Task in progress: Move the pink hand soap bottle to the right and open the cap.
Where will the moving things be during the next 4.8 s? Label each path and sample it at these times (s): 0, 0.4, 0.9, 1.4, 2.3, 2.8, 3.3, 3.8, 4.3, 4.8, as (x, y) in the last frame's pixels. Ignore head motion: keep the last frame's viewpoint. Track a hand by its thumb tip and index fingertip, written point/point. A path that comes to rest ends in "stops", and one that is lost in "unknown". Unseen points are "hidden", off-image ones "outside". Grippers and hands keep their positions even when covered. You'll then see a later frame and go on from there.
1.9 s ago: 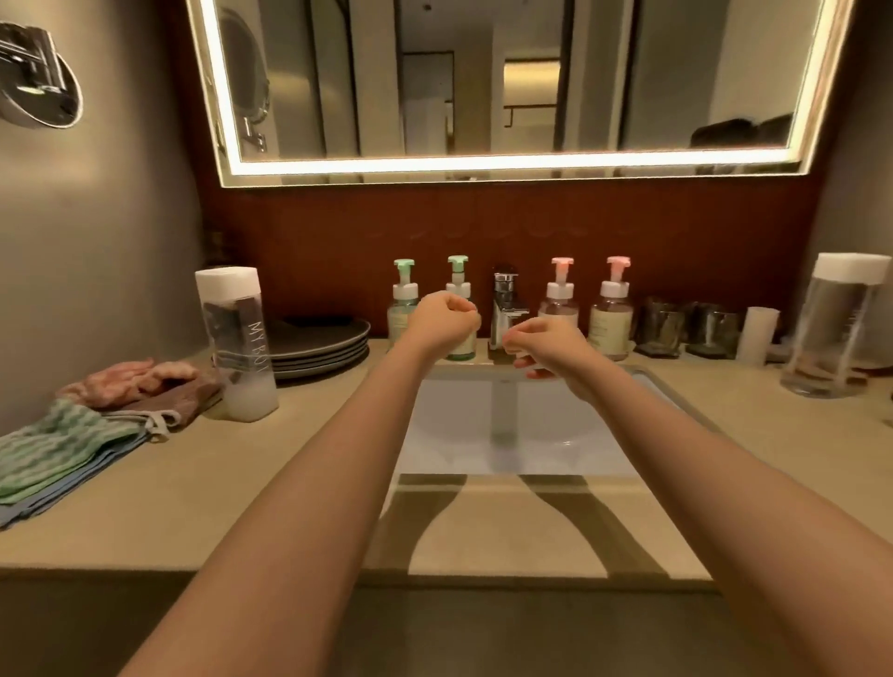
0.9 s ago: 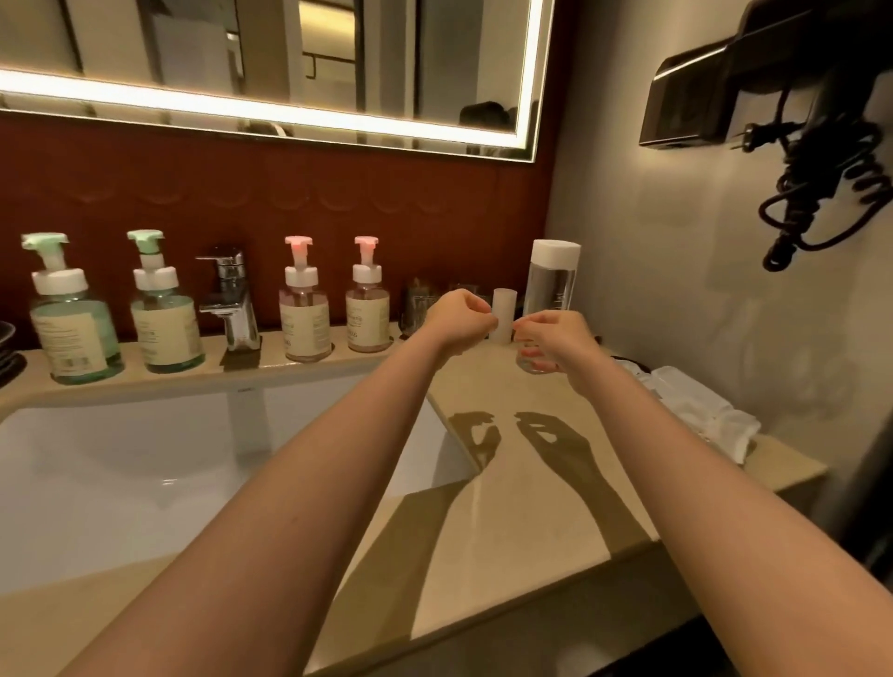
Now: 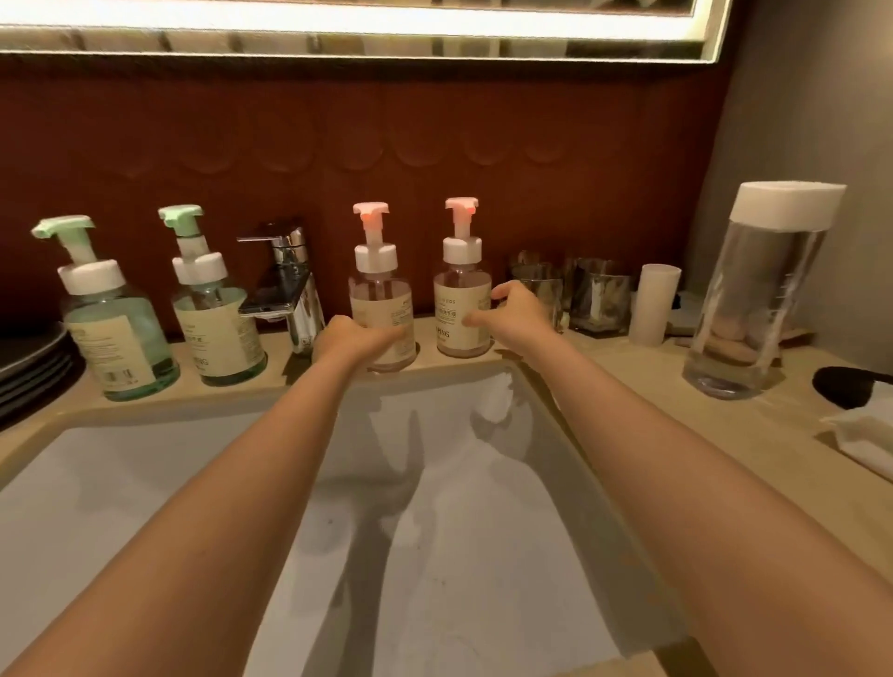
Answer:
pink hand soap bottle: (382, 315) (381, 314) (430, 310) (677, 403) (858, 510) (867, 518) (875, 518) (871, 509) outside outside
pink pump cap with white collar: (374, 241) (373, 243) (413, 216) (676, 265) (871, 330) outside outside outside outside outside
pink hand soap bottle: (462, 307) (453, 308) (553, 318) (859, 434) outside stops
left hand: (407, 324)/(362, 324) (416, 314)/(346, 282) (465, 307)/(397, 275) (744, 404)/(634, 332) outside/(817, 396) outside/(826, 307) outside outside outside outside
right hand: (460, 316)/(485, 294) (434, 300)/(485, 271) (523, 302)/(583, 272) (763, 396)/(840, 351) (854, 543)/outside (804, 488)/(876, 419) (811, 493)/(888, 435) (805, 489)/(892, 436) (818, 487)/outside (818, 488)/outside

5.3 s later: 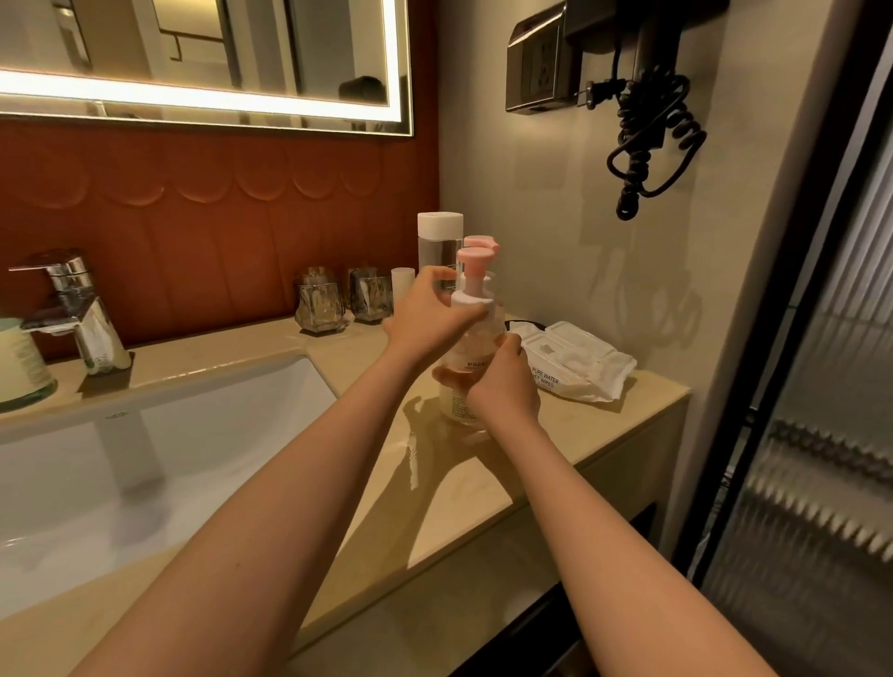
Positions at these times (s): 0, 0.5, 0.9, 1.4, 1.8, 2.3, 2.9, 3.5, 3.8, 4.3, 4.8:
pink hand soap bottle: (466, 373) (467, 372) (466, 372) (466, 373) (467, 369) (470, 367) (464, 373) (464, 376) (443, 369) (438, 385) (438, 385)
pink pump cap with white collar: (473, 283) (473, 282) (473, 282) (472, 282) (473, 274) (386, 152) (398, 339) (413, 362) (401, 365) stops
left hand: (496, 302)/(463, 273) (503, 311)/(468, 269) (497, 304)/(469, 276) (492, 307)/(461, 279) (509, 301)/(481, 269) (421, 165)/(393, 151) (403, 367)/(384, 354) (427, 379)/(398, 333) (394, 366)/(387, 314) (368, 319)/(377, 284) (433, 231)/(417, 198)
right hand: (435, 366)/(498, 334) (435, 365)/(497, 335) (433, 367)/(498, 336) (435, 367)/(499, 337) (434, 366)/(498, 337) (422, 367)/(494, 336) (428, 374)/(506, 311) (445, 395)/(479, 335) (424, 389)/(473, 327) (467, 350)/(482, 308) (494, 187)/(487, 182)

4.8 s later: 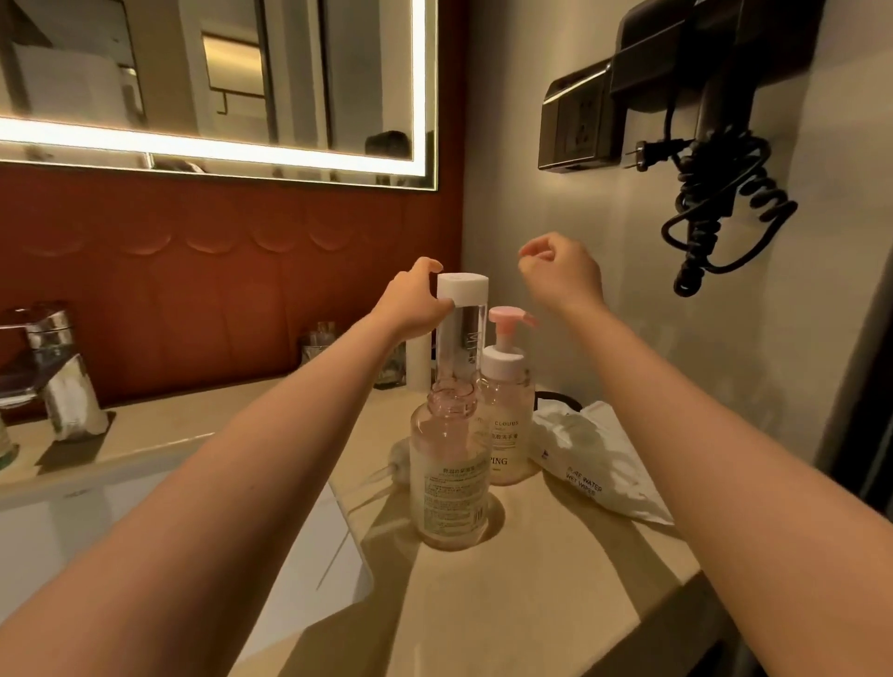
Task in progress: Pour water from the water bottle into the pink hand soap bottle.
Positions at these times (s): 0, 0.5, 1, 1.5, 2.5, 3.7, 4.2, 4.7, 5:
clear water bottle: (459, 349) (460, 348) (450, 317) (363, 279) (522, 538) (555, 505) (557, 505) (548, 505) (548, 502)
white water bottle cap: (462, 289) (462, 288) (453, 241) (373, 151) (510, 365) (566, 368) (569, 368) (557, 373) (561, 371)
left hand: (454, 298)/(437, 260) (483, 329)/(441, 303) (475, 290)/(443, 267) (409, 220)/(375, 199) (569, 445)/(500, 400) (598, 456)/(548, 415) (612, 452)/(549, 414) (602, 452)/(543, 413) (596, 453)/(542, 409)
right hand: (528, 254)/(519, 246) (464, 284)/(479, 280) (443, 249)/(467, 240) (352, 149)/(398, 148) (485, 373)/(525, 354) (509, 366)/(544, 337) (508, 348)/(527, 328) (490, 351)/(539, 298) (496, 370)/(528, 322)

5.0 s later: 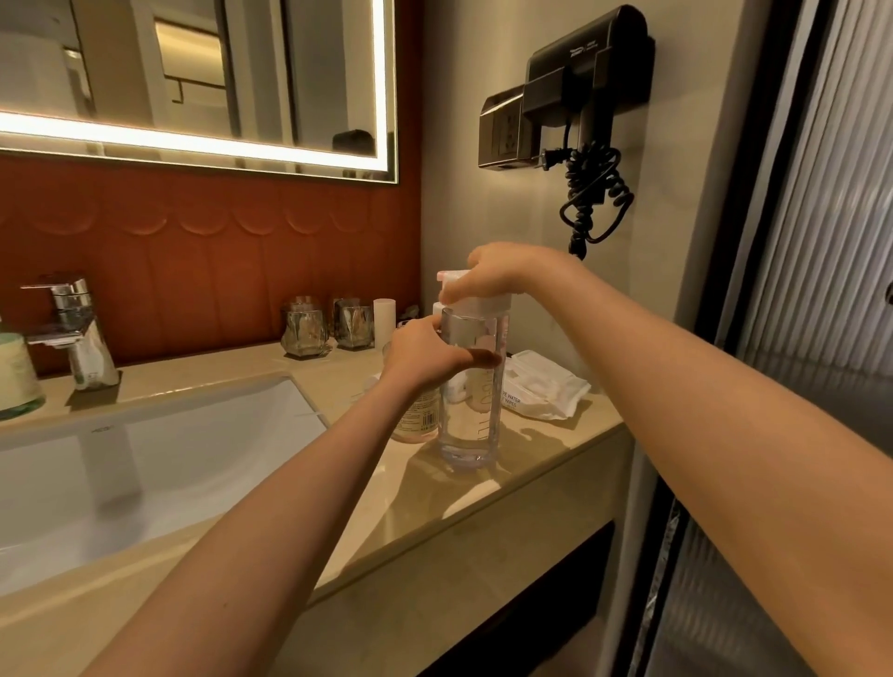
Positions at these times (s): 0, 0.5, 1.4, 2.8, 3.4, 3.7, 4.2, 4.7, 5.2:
pink hand soap bottle: (419, 410) (419, 410) (419, 410) (419, 410) (412, 387) (411, 390) (364, 406) (346, 402) (352, 398)
clear water bottle: (472, 388) (471, 389) (469, 387) (472, 385) (469, 380) (471, 379) (440, 370) (415, 370) (422, 361)
white water bottle cap: (474, 296) (475, 295) (484, 264) (510, 437) stops
left hand: (501, 353)/(470, 334) (502, 352)/(468, 331) (500, 352)/(469, 331) (490, 299)/(440, 285) (441, 389)/(384, 327) (442, 385)/(390, 336) (386, 404)/(341, 352) (369, 400)/(316, 349) (374, 396)/(318, 347)
right hand: (435, 299)/(460, 273) (438, 302)/(442, 290) (450, 270)/(464, 232) (492, 394)/(505, 337) (434, 368)/(482, 344) (438, 365)/(473, 348) (399, 368)/(429, 338) (377, 383)/(404, 344) (390, 382)/(412, 340)

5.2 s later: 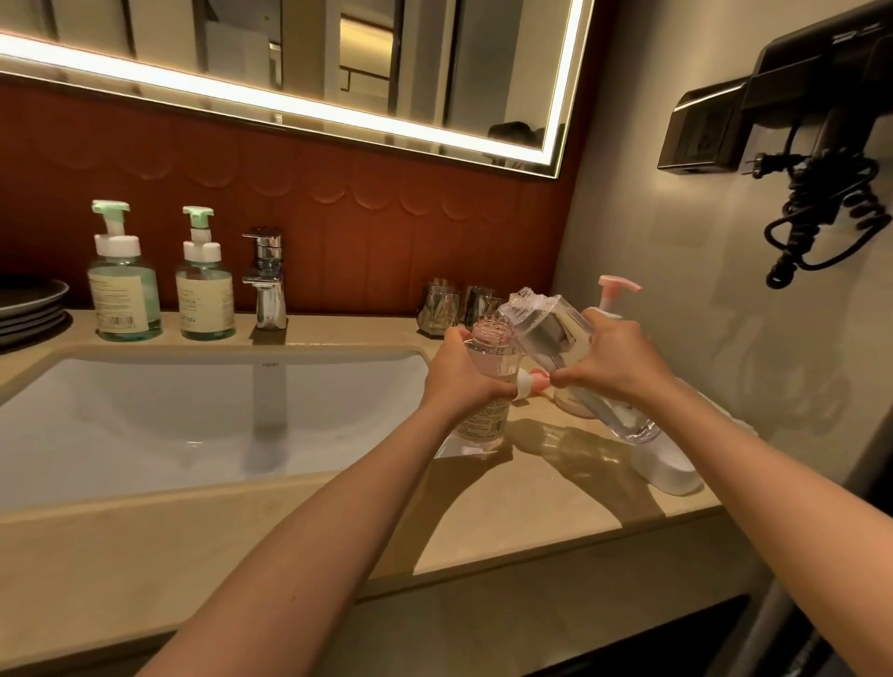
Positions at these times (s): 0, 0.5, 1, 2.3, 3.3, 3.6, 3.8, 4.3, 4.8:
pink hand soap bottle: (487, 387) (472, 373) (457, 381) (427, 400) stops
clear water bottle: (579, 366) (570, 354) (550, 359) (523, 374) stops
left hand: (522, 390)/(471, 331) (504, 373)/(457, 318) (490, 383)/(444, 333) (461, 398)/(414, 351) stops
right hand: (541, 380)/(571, 342) (533, 363)/(556, 319) (517, 373)/(538, 318) (489, 393)/(505, 343) (494, 395)/(507, 342) stops

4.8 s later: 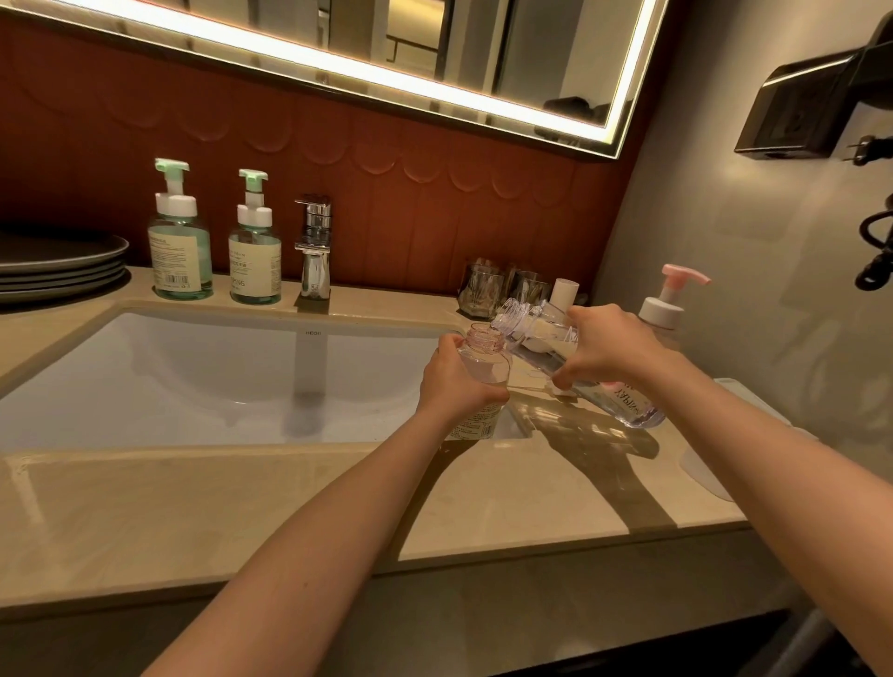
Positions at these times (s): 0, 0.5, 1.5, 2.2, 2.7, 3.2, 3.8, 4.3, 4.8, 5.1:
clear water bottle: (580, 363) (580, 362) (578, 361) (582, 351) stops
right hand: (548, 380)/(561, 332) (548, 380)/(560, 329) (548, 383)/(558, 329) (555, 375)/(566, 327) (556, 372)/(566, 327) stops

